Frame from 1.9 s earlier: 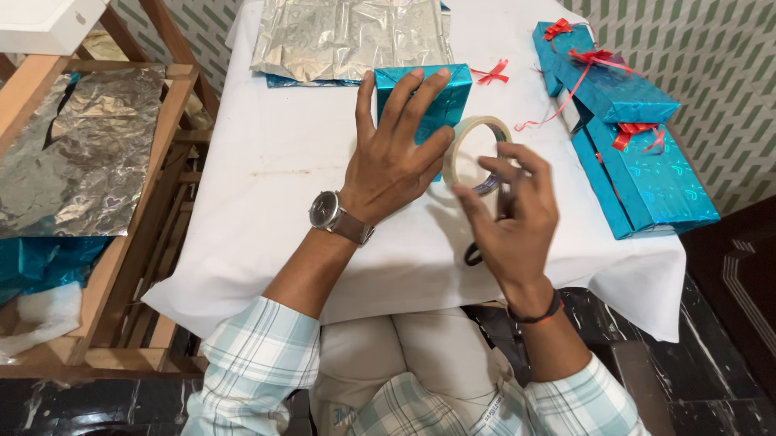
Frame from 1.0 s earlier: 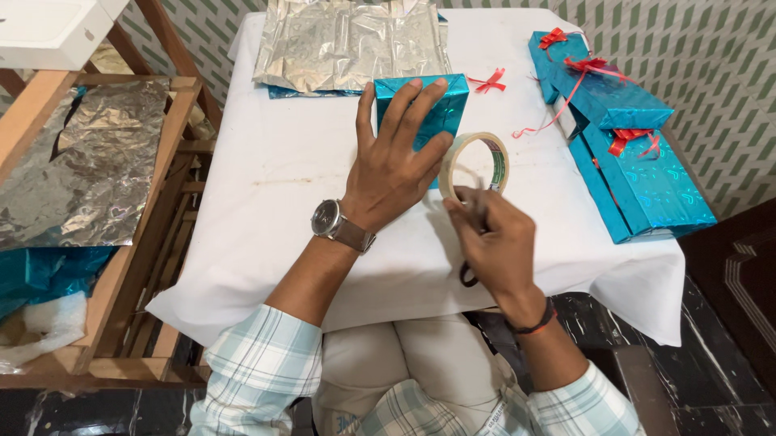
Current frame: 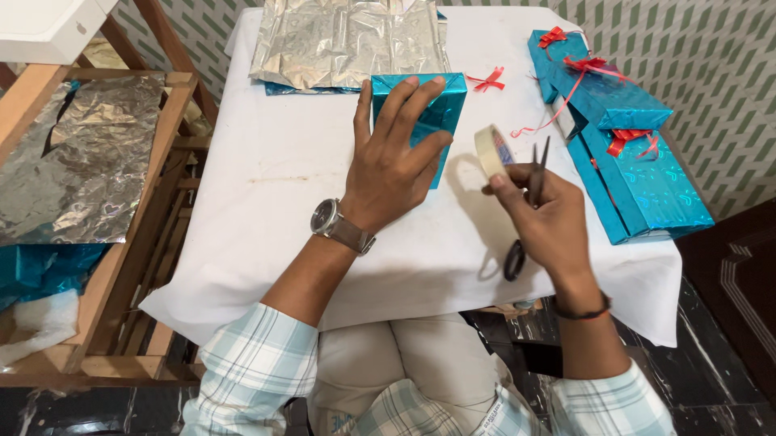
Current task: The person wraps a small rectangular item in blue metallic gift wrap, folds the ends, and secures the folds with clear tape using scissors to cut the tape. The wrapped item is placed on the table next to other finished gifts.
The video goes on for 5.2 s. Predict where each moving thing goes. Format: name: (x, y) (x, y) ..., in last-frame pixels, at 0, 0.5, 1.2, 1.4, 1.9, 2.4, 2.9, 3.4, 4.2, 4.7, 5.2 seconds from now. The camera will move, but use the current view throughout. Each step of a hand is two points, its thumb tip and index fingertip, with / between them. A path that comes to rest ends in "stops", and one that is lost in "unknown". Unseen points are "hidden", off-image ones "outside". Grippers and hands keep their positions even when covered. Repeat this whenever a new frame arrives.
roll of clear tape: (495, 157) (483, 155) (463, 187) (450, 186) (441, 180) (439, 180) (442, 180) (439, 182) (448, 178) stops
black-handled scissors: (530, 206) (484, 214) (476, 246) (478, 246) (541, 203) (541, 188) (503, 171) (509, 188) (477, 232) (475, 220) (475, 230)
right hand: (495, 179)/(494, 177) (454, 188)/(470, 178) (444, 222)/(462, 230) (446, 229)/(460, 213) (528, 160)/(503, 177) (522, 151)/(490, 168) (555, 140)/(496, 158) (504, 200)/(496, 175) (523, 232)/(435, 227) (518, 220)/(432, 208) (502, 226)/(429, 210)

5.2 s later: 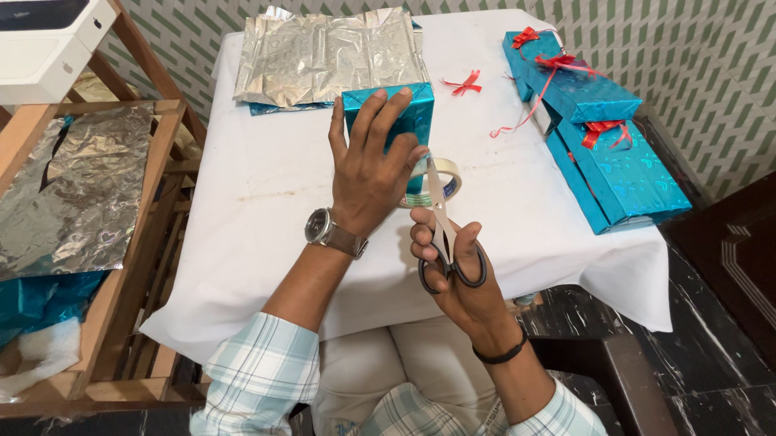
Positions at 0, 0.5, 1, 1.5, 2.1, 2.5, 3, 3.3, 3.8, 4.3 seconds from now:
roll of clear tape: (432, 183) (418, 187) (421, 193) (493, 172) (483, 174) stops
black-handled scissors: (445, 229) (465, 221) (471, 162) (514, 122) (502, 169) (497, 180) (505, 196) stops
left hand: (426, 148)/(408, 151) (426, 146)/(406, 150) (430, 150)/(408, 150) (435, 152)/(408, 153) (435, 152)/(408, 153) (426, 147)/(411, 148) (426, 147)/(412, 147) (438, 160)/(409, 149) (413, 140)/(406, 132) (411, 138)/(403, 139)
right hand: (483, 224)/(413, 214) (448, 225)/(435, 221) (446, 177)/(464, 169) (526, 147)/(532, 137) (508, 205)/(507, 163) (505, 193)/(483, 159) (435, 164)/(435, 142) (476, 160)/(470, 154) (474, 42)/(408, 39) (475, 32)/(392, 52)

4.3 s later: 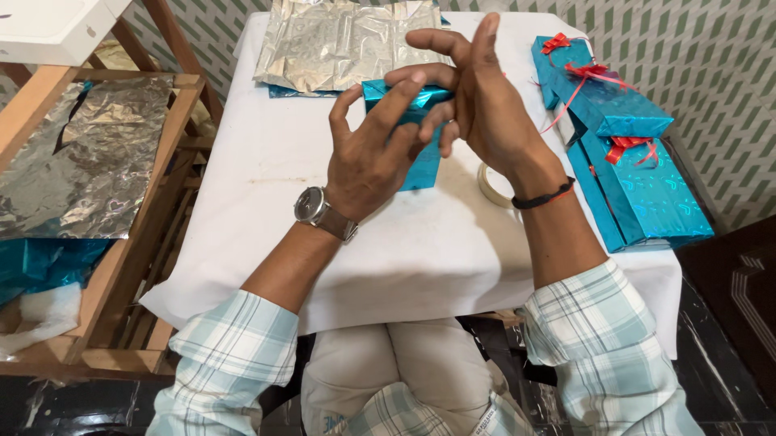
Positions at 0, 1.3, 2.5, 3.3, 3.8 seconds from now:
small box in blue metallic wrap: (407, 128) (397, 134) stops
left hand: (423, 133)/(414, 134) (408, 110)/(424, 71) (399, 112)/(427, 72) (399, 137)/(426, 72) (411, 114)/(426, 71)
right hand: (501, 26)/(412, 41) (468, 65)/(433, 69) (413, 103)/(407, 94) (425, 119)/(402, 95) (415, 159)/(422, 138)

